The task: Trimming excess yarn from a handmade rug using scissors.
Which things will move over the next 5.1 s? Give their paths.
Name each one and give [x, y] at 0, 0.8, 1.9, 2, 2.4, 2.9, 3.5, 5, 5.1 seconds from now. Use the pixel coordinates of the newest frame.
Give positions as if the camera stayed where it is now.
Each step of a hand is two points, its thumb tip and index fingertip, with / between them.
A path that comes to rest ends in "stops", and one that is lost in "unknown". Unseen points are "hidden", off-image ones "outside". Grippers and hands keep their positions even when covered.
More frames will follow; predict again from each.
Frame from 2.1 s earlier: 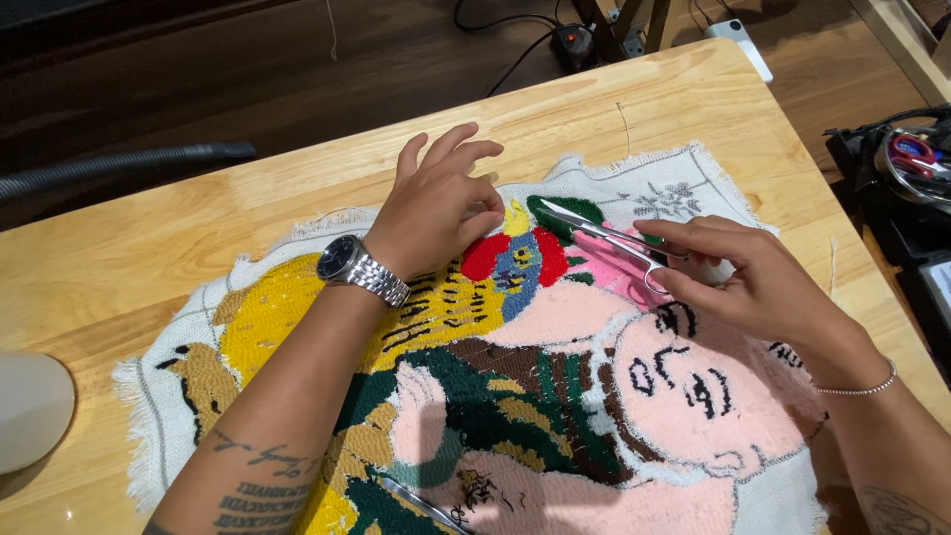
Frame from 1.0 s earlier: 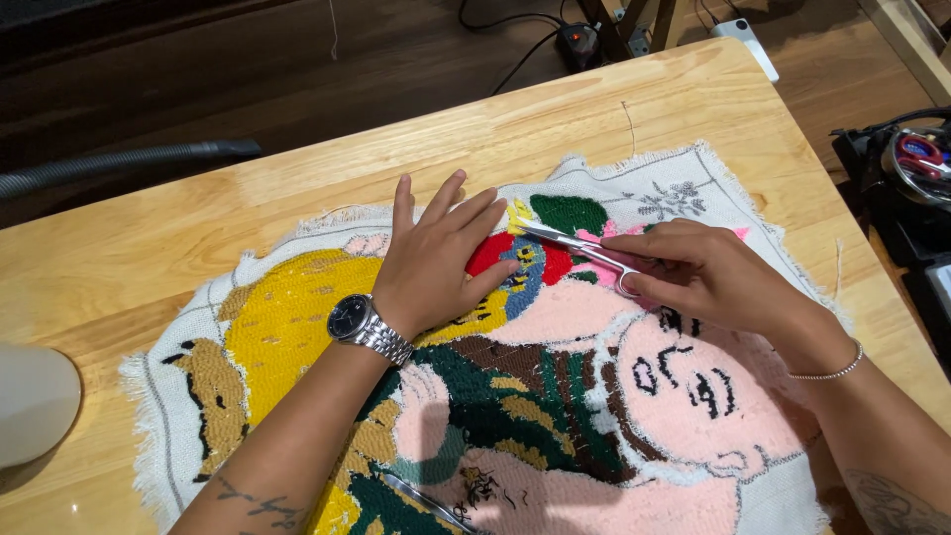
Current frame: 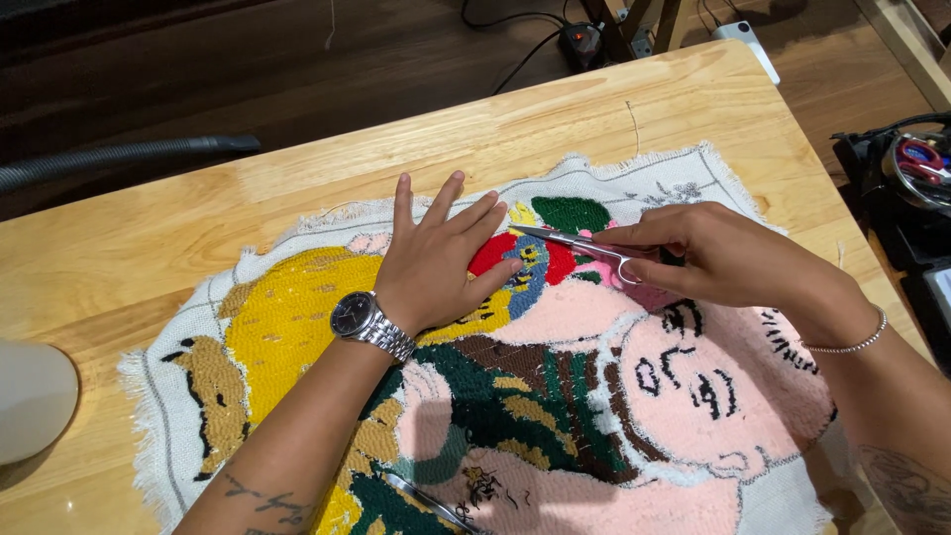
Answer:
silver scissors: [578, 245] [608, 250] [592, 276] [590, 276] [577, 286] [572, 289] [559, 289] stops
left hand: [517, 266]/[503, 208] [509, 300]/[484, 206] [503, 364]/[495, 275] [499, 361]/[492, 285] [501, 339]/[490, 285] [495, 286]/[493, 278] [481, 298]/[484, 246] stops
right hand: [622, 279]/[593, 241] [653, 296]/[627, 242] [647, 320]/[614, 265] [638, 321]/[610, 267] [625, 326]/[598, 279] [621, 327]/[594, 283] [606, 323]/[578, 283] [602, 331]/[572, 293] [600, 332]/[573, 293]

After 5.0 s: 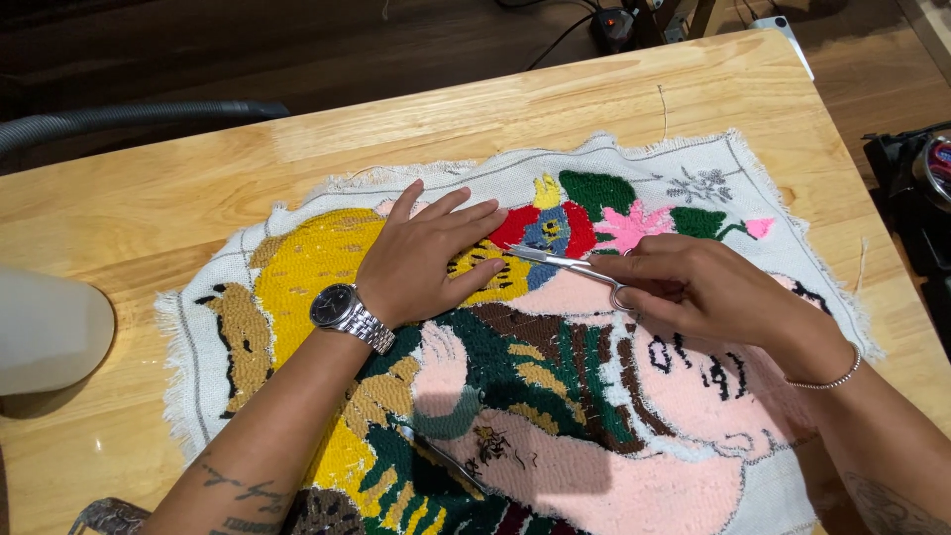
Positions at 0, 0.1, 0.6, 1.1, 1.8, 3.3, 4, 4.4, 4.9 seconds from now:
silver scissors: [571, 265] [570, 264] [574, 266] [562, 264] [566, 268] [624, 270] [609, 269] [611, 269] [603, 256]
left hand: [498, 266]/[501, 214] [499, 266]/[502, 215] [499, 268]/[502, 217] [499, 268]/[502, 217] [499, 269]/[501, 219] [532, 251]/[537, 250] [545, 254]/[542, 251] [518, 242]/[541, 238] [469, 205]/[479, 197]
right hand: [615, 303]/[587, 265] [613, 304]/[588, 265] [618, 307]/[592, 264] [607, 303]/[581, 265] [604, 307]/[579, 264] [668, 313]/[666, 279] [655, 314]/[646, 280] [655, 320]/[648, 281] [651, 303]/[629, 251]

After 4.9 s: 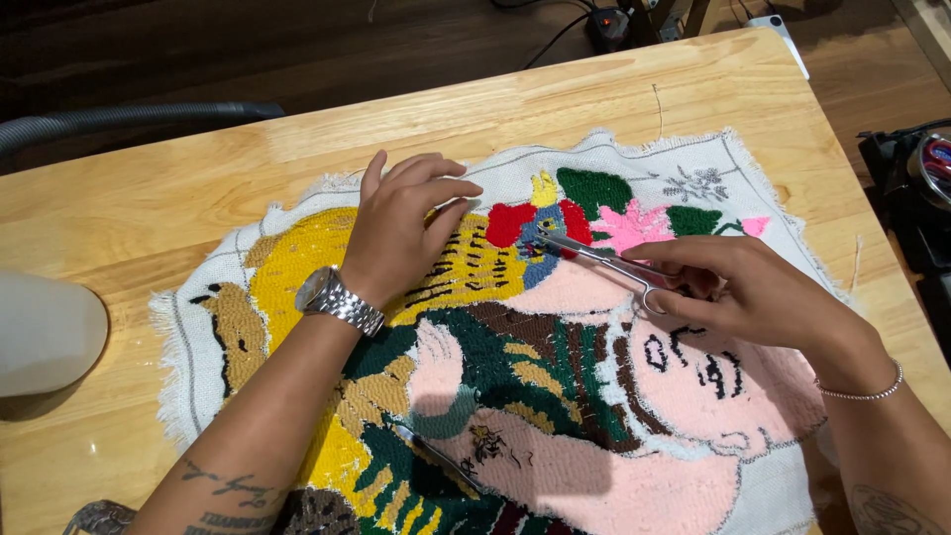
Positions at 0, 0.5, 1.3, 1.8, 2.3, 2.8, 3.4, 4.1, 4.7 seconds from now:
silver scissors: [599, 257] [583, 262] [547, 271] [542, 271] [546, 273] [543, 270] [568, 271] [623, 219] [624, 205]
left hand: [465, 206]/[475, 199] [472, 247]/[471, 234] [479, 270]/[474, 244] [478, 270]/[474, 243] [478, 271]/[474, 244] [479, 270]/[475, 244] [477, 253]/[475, 248] [527, 243]/[528, 242] [416, 248]/[420, 219]
right hand: [647, 303]/[625, 252] [633, 306]/[609, 260] [593, 309]/[562, 265] [587, 307]/[557, 270] [594, 308]/[562, 268] [590, 306]/[559, 269] [615, 309]/[587, 266] [642, 282]/[642, 261] [628, 270]/[635, 251]

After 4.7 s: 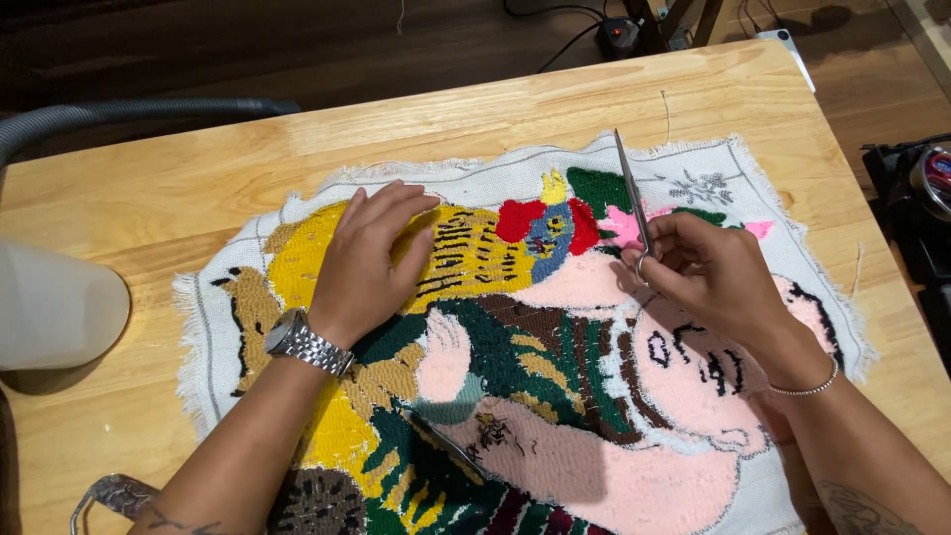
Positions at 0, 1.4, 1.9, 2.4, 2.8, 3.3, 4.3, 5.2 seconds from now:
silver scissors: [635, 199] [554, 265] [537, 267] [531, 265] [533, 263] [530, 266] [536, 264] [537, 272]
left hand: [430, 233]/[436, 206] [458, 261]/[454, 218] [459, 259]/[453, 219] [460, 260]/[455, 221] [460, 260]/[454, 220] [462, 260]/[457, 222] [459, 243]/[461, 216] [459, 218]/[455, 220]
right hand: [636, 262]/[643, 245] [587, 312]/[584, 279] [570, 308]/[574, 282] [565, 306]/[572, 286] [564, 303]/[564, 278] [563, 310]/[564, 278] [570, 306]/[568, 287] [576, 312]/[573, 281]

